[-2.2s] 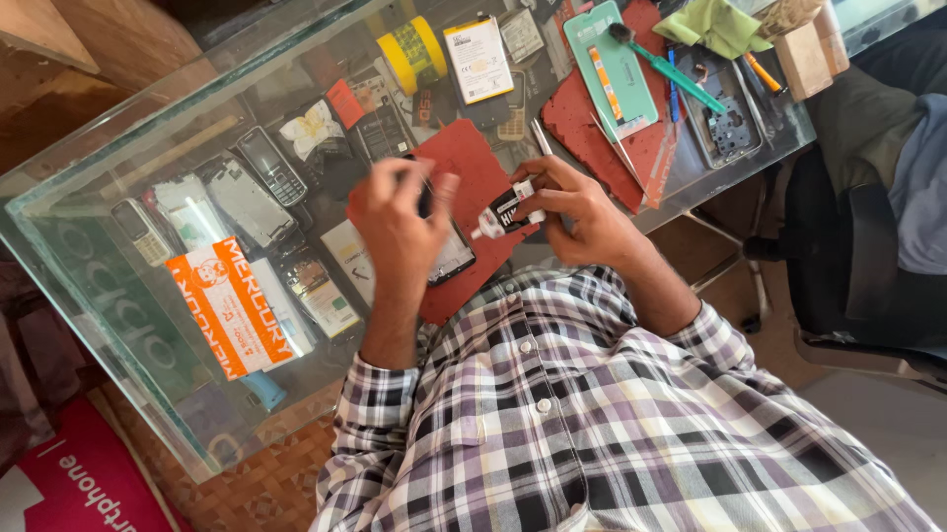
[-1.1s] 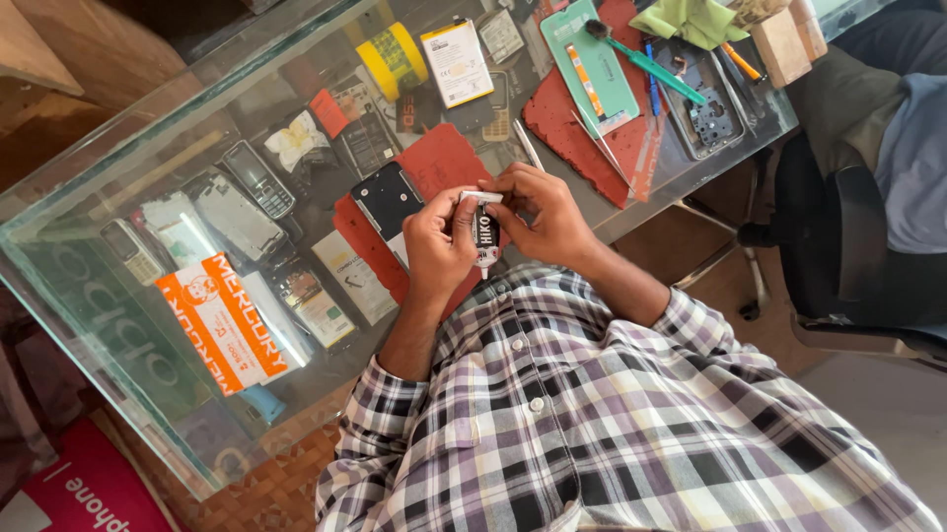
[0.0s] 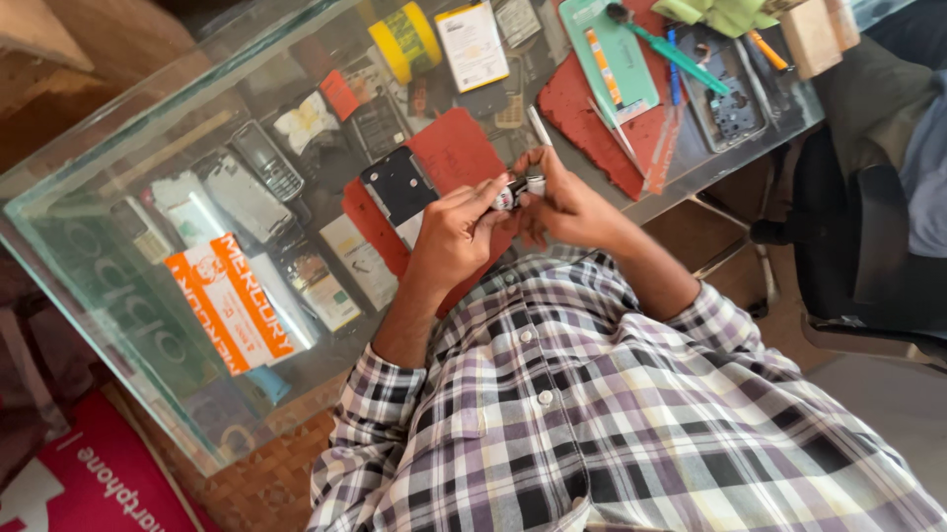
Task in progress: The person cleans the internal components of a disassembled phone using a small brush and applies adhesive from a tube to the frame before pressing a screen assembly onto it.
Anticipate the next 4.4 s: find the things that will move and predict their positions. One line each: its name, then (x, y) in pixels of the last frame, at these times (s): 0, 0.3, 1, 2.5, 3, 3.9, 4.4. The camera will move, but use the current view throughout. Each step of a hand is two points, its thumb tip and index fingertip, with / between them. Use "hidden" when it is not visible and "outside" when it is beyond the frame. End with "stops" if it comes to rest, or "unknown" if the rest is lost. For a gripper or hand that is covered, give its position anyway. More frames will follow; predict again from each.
black and white glue tube: (516, 191) (514, 199) (518, 199) (524, 199) (557, 182) (546, 217) (535, 233)
left hand: (503, 212)/(505, 174) (510, 228)/(494, 186) (481, 215)/(478, 214) (471, 199)/(482, 193) (428, 185)/(429, 181) (489, 226)/(484, 219) (478, 214)/(470, 208)
right hand: (526, 198)/(521, 178) (523, 189)/(518, 205) (522, 192)/(514, 189) (560, 213)/(512, 177) (562, 183)/(551, 160) (558, 220)/(540, 221) (539, 239)/(537, 208)

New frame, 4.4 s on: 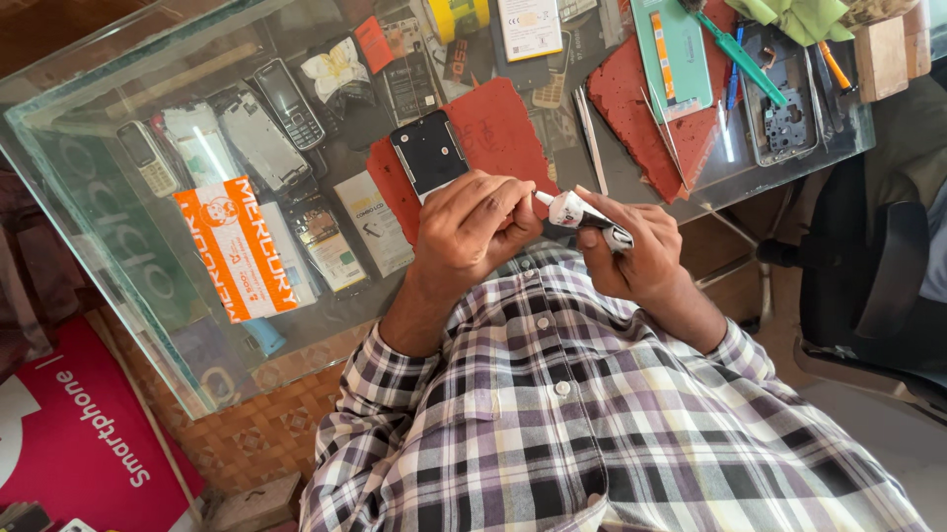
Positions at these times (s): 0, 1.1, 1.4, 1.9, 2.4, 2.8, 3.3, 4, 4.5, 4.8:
black and white glue tube: (584, 217) (611, 223) (576, 234) (580, 221) (585, 238) (626, 242) (614, 242) (595, 253) (629, 165) (627, 151)
left hand: (528, 187)/(523, 180) (550, 231)/(546, 217) (523, 204)/(521, 194) (523, 198)/(521, 194) (529, 205)/(523, 203) (471, 185)/(474, 186) (537, 230)/(538, 221) (533, 223)/(524, 224) (519, 160)/(504, 170) (537, 149)/(525, 160)
right hand: (584, 223)/(589, 191) (631, 226)/(602, 233) (581, 238)/(578, 201) (583, 226)/(574, 195) (590, 242)/(586, 209) (633, 249)/(621, 211) (620, 244)/(606, 214) (601, 252)/(601, 220) (647, 167)/(609, 165) (643, 151)/(612, 149)

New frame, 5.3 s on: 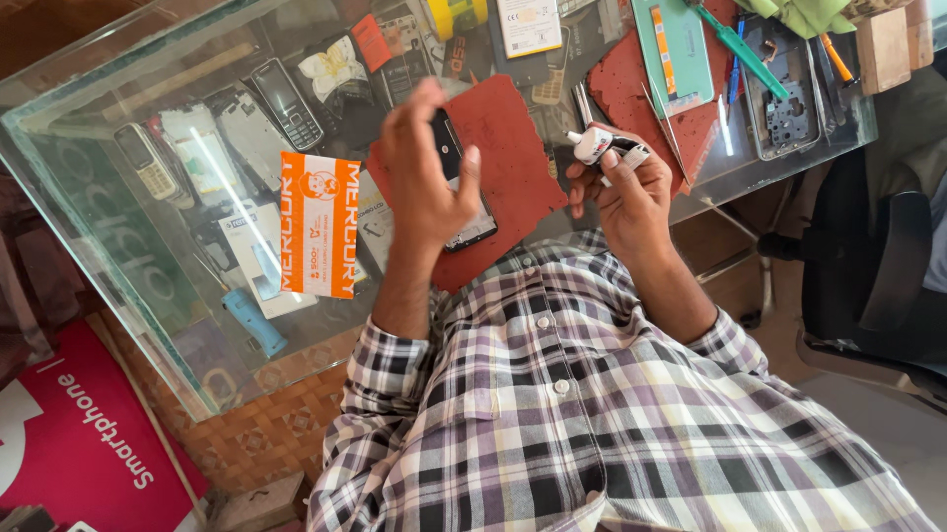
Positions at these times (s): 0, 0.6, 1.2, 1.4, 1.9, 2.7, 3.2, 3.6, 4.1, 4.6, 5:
black and white glue tube: (607, 146) (585, 148) (557, 132) (506, 130) (461, 134) (460, 132) (462, 132) stops
black and silver phone frame: (453, 177) (503, 174) (497, 179) (463, 197) (427, 192) (430, 191) (438, 191) (441, 192) (445, 192) stops
left hand: (476, 150)/(441, 101) (467, 147)/(421, 108) (453, 136)/(445, 127) (438, 154)/(435, 141) (428, 156)/(414, 132) (428, 155)/(416, 130) (430, 156)/(419, 132) (430, 156)/(418, 132) (430, 155)/(419, 129) stops
right hand: (613, 156)/(595, 135) (589, 154)/(570, 131) (555, 142)/(549, 124) (505, 137)/(507, 123) (458, 137)/(462, 120) (461, 134)/(463, 117) (464, 133)/(465, 116) (465, 135)/(466, 116) (467, 135)/(466, 116) (471, 136)/(473, 121) (475, 137)/(478, 124)

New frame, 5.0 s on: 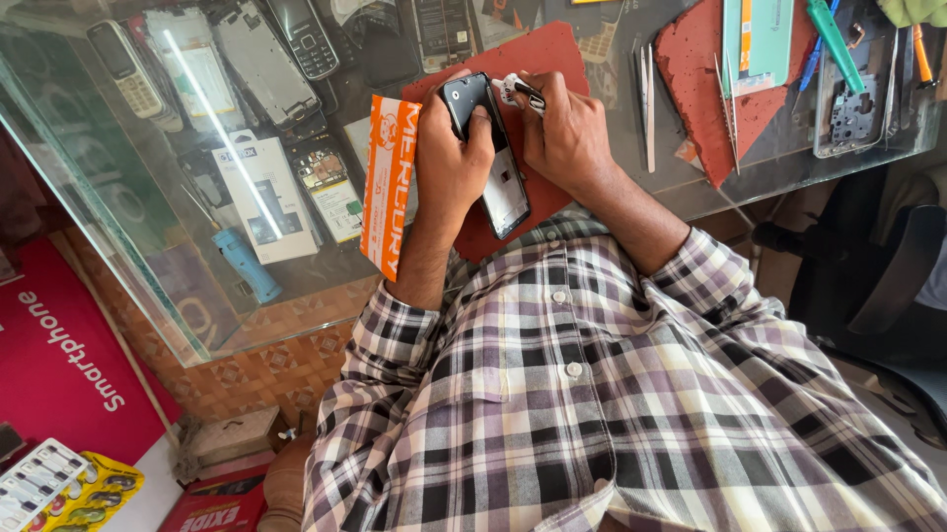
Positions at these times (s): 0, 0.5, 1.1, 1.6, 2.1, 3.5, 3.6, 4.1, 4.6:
black and white glue tube: (519, 93) (524, 101) (559, 135) (526, 140) (531, 139) (610, 110) (611, 109) (608, 110) (542, 111)
black and silver phone frame: (490, 155) (491, 155) (495, 137) (477, 141) stops
orange and white Mercury packet: (391, 185) (391, 185) (391, 185) (295, 166) outside outside (525, 10) stops
left hand: (478, 109)/(470, 75) (480, 109)/(470, 78) (491, 97)/(450, 50) (343, 161)/(286, 146) outside outside outside outside (459, 120)/(403, 78)
right hand: (526, 98)/(532, 84) (533, 110)/(534, 90) (563, 145)/(556, 139) (525, 141)/(517, 133) (531, 141)/(521, 132) (614, 111)/(601, 105) (614, 110)/(601, 103) (614, 111)/(601, 107) (544, 104)/(534, 99)

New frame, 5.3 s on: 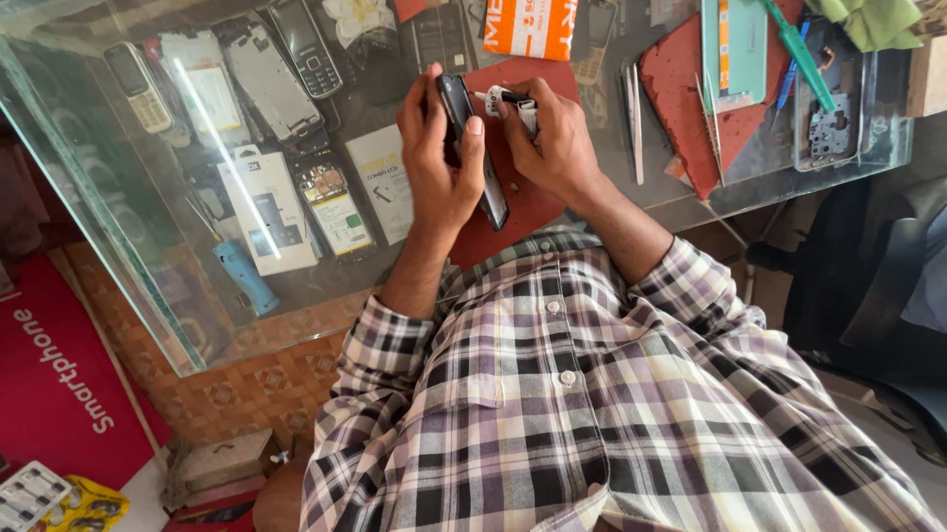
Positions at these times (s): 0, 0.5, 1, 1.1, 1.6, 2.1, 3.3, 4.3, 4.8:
black and white glue tube: (507, 103) (502, 108) (504, 109) (504, 111) (509, 116) (515, 125) (526, 150) (535, 170) (538, 179)
left hand: (468, 123)/(434, 72) (450, 132)/(439, 77) (450, 130)/(443, 76) (451, 129)/(446, 76) (452, 127)/(445, 74) stops
right hand: (504, 106)/(511, 94) (500, 108)/(505, 94) (504, 111)/(510, 99) (503, 113)/(509, 102) (508, 118)/(513, 104) (512, 125)/(519, 114) (523, 149)/(528, 138) (532, 171)/(538, 158) (539, 181)/(544, 170)

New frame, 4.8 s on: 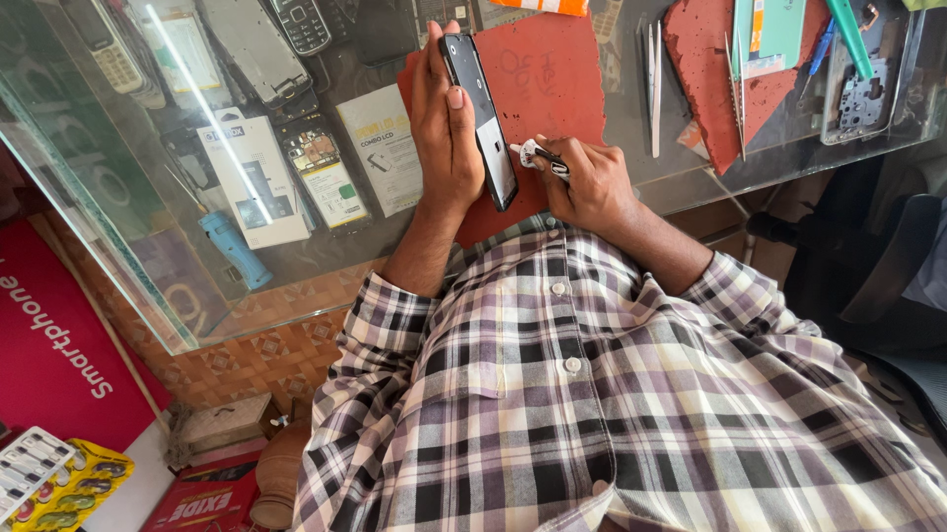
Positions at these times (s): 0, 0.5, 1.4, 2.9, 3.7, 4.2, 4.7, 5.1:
black and white glue tube: (542, 157) (547, 169) (552, 186) (583, 114) (512, 79) (512, 79) (515, 85) (518, 95)
black and silver phone frame: (481, 121) (482, 121) (482, 120) (442, 103) stops
left hand: (453, 94)/(445, 33) (454, 94)/(446, 33) (453, 94)/(447, 34) (455, 151)/(355, 113) (469, 146)/(412, 101) (474, 149)/(421, 103) stops
right hand: (543, 159)/(548, 147) (550, 170)/(556, 161) (552, 187)/(559, 177) (579, 119)/(582, 109) (509, 83)/(517, 65) (508, 83)/(518, 73) (512, 90)/(522, 82) (516, 99)/(523, 88)

